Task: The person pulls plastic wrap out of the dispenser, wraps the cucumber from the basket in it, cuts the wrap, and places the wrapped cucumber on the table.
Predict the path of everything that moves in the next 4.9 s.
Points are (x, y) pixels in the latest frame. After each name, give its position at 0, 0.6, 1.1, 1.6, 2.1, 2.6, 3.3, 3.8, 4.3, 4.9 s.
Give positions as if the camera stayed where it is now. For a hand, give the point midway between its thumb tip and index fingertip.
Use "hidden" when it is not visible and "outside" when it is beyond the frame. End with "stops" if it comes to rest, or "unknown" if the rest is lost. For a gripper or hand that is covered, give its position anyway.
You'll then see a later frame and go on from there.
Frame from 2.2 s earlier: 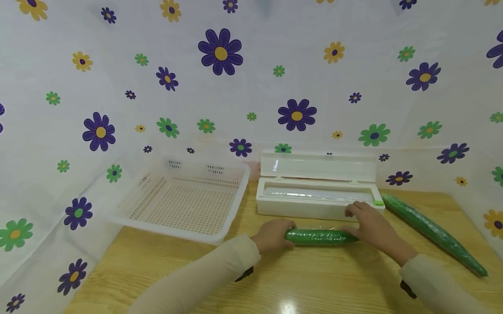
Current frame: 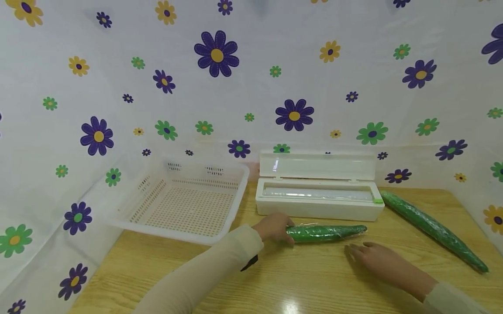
right hand: (340, 245) (345, 229) (341, 231) (340, 233) (322, 223) (303, 225) (307, 241) (313, 231) stops

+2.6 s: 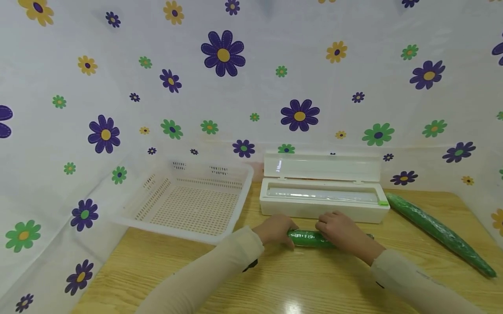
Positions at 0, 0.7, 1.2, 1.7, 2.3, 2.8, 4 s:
left hand: (287, 235) (287, 234) (287, 234) (292, 229) (290, 227) (290, 231) (280, 227)
right hand: (307, 226) (311, 242) (317, 231) (315, 235) (315, 235) (316, 235) (347, 232)

